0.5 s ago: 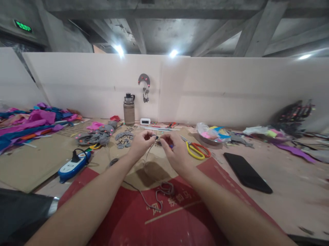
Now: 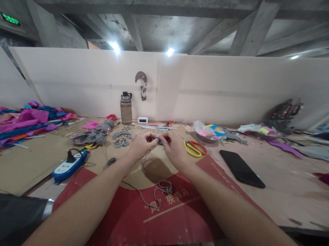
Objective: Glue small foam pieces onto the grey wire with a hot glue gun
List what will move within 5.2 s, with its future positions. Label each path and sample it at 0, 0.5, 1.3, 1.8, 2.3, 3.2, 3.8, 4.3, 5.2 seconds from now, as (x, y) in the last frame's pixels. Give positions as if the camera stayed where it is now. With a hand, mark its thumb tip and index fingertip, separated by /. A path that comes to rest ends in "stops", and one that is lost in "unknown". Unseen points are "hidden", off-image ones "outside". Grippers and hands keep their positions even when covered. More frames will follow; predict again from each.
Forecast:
blue hot glue gun: (169, 144) (169, 144) (169, 144) (167, 144) (169, 135) (165, 124) (161, 127) stops
small teal foam piece: (158, 139) (151, 135) (141, 129) (140, 128) (143, 127) stops
long grey wire: (159, 189) (158, 189) (155, 196) (156, 189) stops
left hand: (158, 140)/(159, 141) (151, 133)/(149, 134) (141, 127)/(139, 128) (142, 125)/(139, 128) (143, 125)/(142, 127) (142, 124)/(142, 124) stops
right hand: (161, 137)/(160, 139) (157, 137)/(159, 140) (139, 167)/(140, 169) (167, 149)/(172, 151) (171, 141)/(172, 138) (163, 136)/(162, 128) (161, 137)/(161, 129) stops

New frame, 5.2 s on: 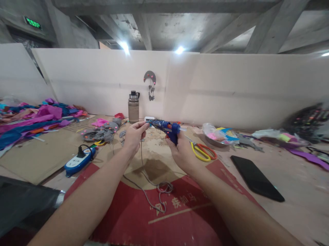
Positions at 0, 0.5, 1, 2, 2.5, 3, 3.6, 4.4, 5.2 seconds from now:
blue hot glue gun: (168, 128) (168, 128) (168, 127) hidden hidden hidden hidden hidden (176, 145)
small teal foam piece: (150, 124) (150, 126) (151, 124) (162, 131) (164, 133) (165, 133) (165, 134) (165, 136) (130, 120)
long grey wire: (160, 189) (161, 189) (161, 189) (161, 188) (162, 188) (162, 188) (162, 188) (162, 188) (130, 175)
left hand: (150, 123)/(149, 123) (151, 124)/(150, 124) (151, 124)/(150, 124) (160, 131)/(161, 130) (163, 132)/(163, 132) (164, 132)/(163, 132) (164, 133)/(164, 134) (166, 136)/(165, 136) (130, 120)/(129, 120)
right hand: (168, 138)/(168, 131) (168, 138)/(168, 130) (168, 138)/(168, 131) (165, 135)/(169, 131) (165, 135)/(166, 136) (166, 135)/(167, 137) (166, 134)/(169, 136) (167, 136)/(167, 137) (140, 191)/(132, 190)

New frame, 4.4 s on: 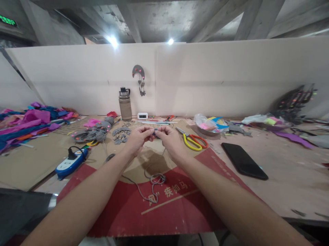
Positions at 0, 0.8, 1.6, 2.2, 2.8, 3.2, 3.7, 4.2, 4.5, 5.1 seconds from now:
blue hot glue gun: hidden (165, 138) (165, 136) (165, 118) (157, 123) stops
small teal foam piece: (155, 131) (120, 119) (137, 122) stops
long grey wire: (154, 181) (123, 173) (142, 188) stops
left hand: (155, 130)/(155, 131) (120, 118)/(119, 118) (137, 120)/(137, 123) stops
right hand: (156, 130)/(158, 132) (132, 187)/(124, 187) (169, 142)/(169, 141) (163, 126)/(163, 122) (157, 134)/(156, 130) (157, 133)/(156, 128) stops

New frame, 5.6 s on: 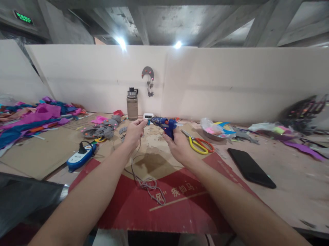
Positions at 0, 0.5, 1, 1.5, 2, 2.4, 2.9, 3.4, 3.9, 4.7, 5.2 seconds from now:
blue hot glue gun: (166, 124) (166, 124) (172, 126) hidden hidden hidden hidden hidden hidden hidden (174, 139)
small teal foam piece: (149, 122) (148, 122) (147, 120) (158, 125) (161, 128) (162, 129) (163, 132) (164, 135) (163, 136) (155, 129) (147, 121)
left hand: (149, 120)/(148, 122) (148, 120)/(147, 122) (146, 119)/(146, 120) (156, 124)/(156, 124) (161, 126)/(160, 128) (163, 128)/(161, 130) (163, 132)/(163, 133) (164, 135)/(166, 133) (161, 137)/(164, 136) (155, 129)/(155, 129) (147, 119)/(145, 120)
right hand: (165, 134)/(165, 128) (165, 134)/(165, 128) (171, 131)/(171, 131) (159, 133)/(163, 126) (165, 129)/(165, 129) (165, 128)/(165, 129) (166, 130)/(164, 131) (167, 134)/(166, 134) (165, 134)/(162, 137) (165, 135)/(162, 136) (157, 146)/(157, 153)

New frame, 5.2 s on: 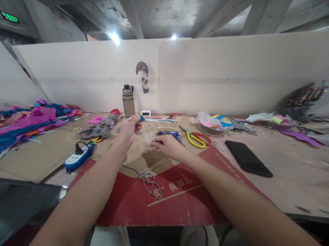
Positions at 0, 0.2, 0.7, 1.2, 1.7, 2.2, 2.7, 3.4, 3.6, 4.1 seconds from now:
blue hot glue gun: (170, 135) (170, 135) (169, 135) (172, 116) (161, 118) (160, 119) (170, 119) (178, 133) stops
small teal foam piece: (142, 119) (141, 117) (142, 117) (141, 119) (141, 119) (143, 119) (141, 118) (153, 122) (154, 123) (155, 124)
left hand: (142, 117)/(140, 118) (140, 116)/(139, 116) (141, 115)/(140, 116) (140, 116)/(139, 116) (141, 117)/(140, 118) (143, 117)/(141, 119) (140, 116)/(139, 117) (151, 123)/(152, 121) (153, 122)/(153, 122) (154, 123)/(153, 124)
right hand: (153, 143)/(154, 150) (152, 145)/(152, 151) (171, 139)/(175, 141) (173, 127)/(170, 122) (163, 130)/(161, 125) (162, 130)/(160, 125) (169, 129)/(168, 126) (155, 124)/(157, 124) (157, 124)/(159, 126) (158, 122)/(161, 127)

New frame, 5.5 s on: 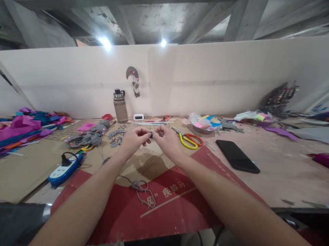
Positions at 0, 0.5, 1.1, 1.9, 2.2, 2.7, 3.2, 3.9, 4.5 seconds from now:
blue hot glue gun: (170, 137) (170, 137) (170, 137) (170, 137) (170, 137) (163, 138) (162, 119) (150, 126) (151, 125)
small teal foam piece: (152, 135) (153, 136) (153, 137) (146, 133) (133, 124) stops
left hand: (153, 134)/(153, 135) (151, 132)/(154, 135) (152, 138)/(154, 136) (146, 130)/(145, 131) (133, 123)/(132, 123) (134, 122)/(134, 123) (132, 124)/(130, 126) (133, 125)/(132, 126) (134, 125)/(131, 127)
right hand: (155, 133)/(155, 135) (156, 133)/(157, 135) (154, 135)/(154, 136) (155, 133)/(154, 135) (146, 144)/(143, 147) (166, 143)/(169, 143) (161, 128)/(162, 125) (152, 136)/(150, 134) (152, 136)/(152, 132)

